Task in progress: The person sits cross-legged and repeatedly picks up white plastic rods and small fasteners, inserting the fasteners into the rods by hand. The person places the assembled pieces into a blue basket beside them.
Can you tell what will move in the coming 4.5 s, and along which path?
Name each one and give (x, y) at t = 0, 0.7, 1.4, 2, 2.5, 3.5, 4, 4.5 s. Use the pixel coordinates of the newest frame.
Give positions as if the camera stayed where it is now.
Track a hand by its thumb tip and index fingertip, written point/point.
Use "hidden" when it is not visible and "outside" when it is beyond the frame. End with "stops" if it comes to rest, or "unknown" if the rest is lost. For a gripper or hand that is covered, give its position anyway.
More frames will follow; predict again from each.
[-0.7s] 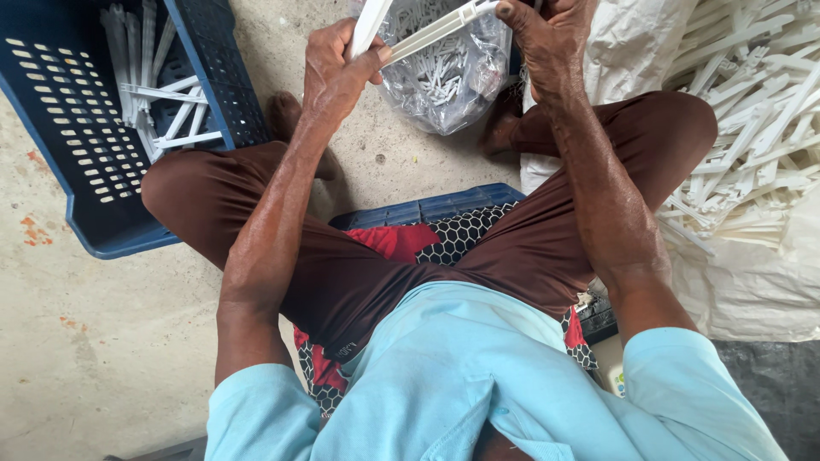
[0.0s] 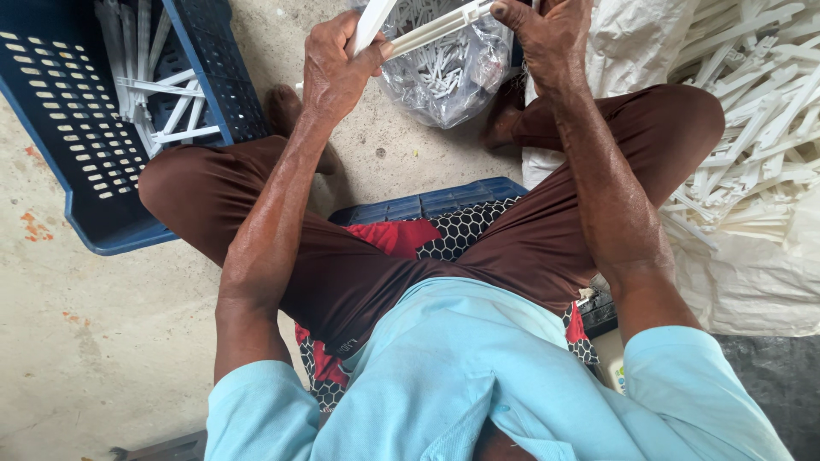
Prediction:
white flat plastic rod: (372, 22) (378, 25) (373, 27) (373, 31) (373, 31) (371, 33) (370, 37) (369, 42)
right hand: (499, 11)/outside outside/(513, 26) (506, 9)/(504, 30) (520, 12)/(510, 15) (517, 7)/(517, 28) (507, 22)/(509, 31) (507, 19)/(504, 14) (511, 25)/(504, 18)

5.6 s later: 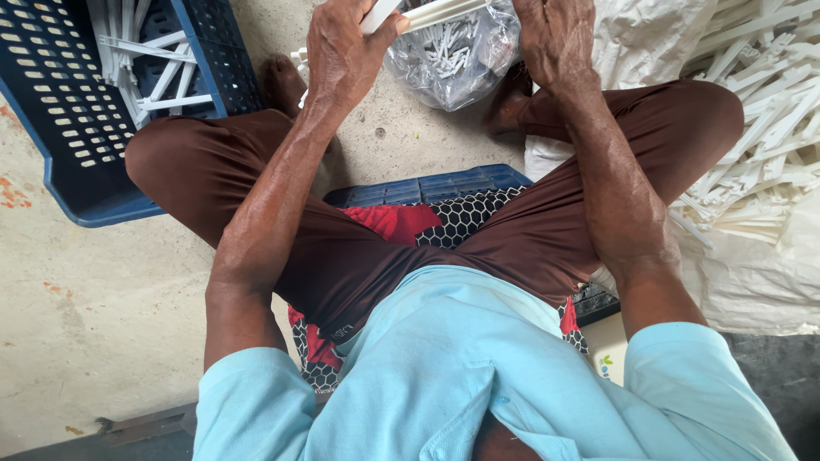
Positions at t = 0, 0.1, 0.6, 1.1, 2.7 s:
white flat plastic rod: (381, 14) (379, 14) (390, 20) (385, 20) outside
left hand: (406, 22)/(389, 17) (408, 24)/(387, 19) (408, 24)/(386, 2) (405, 27)/(378, 30) outside

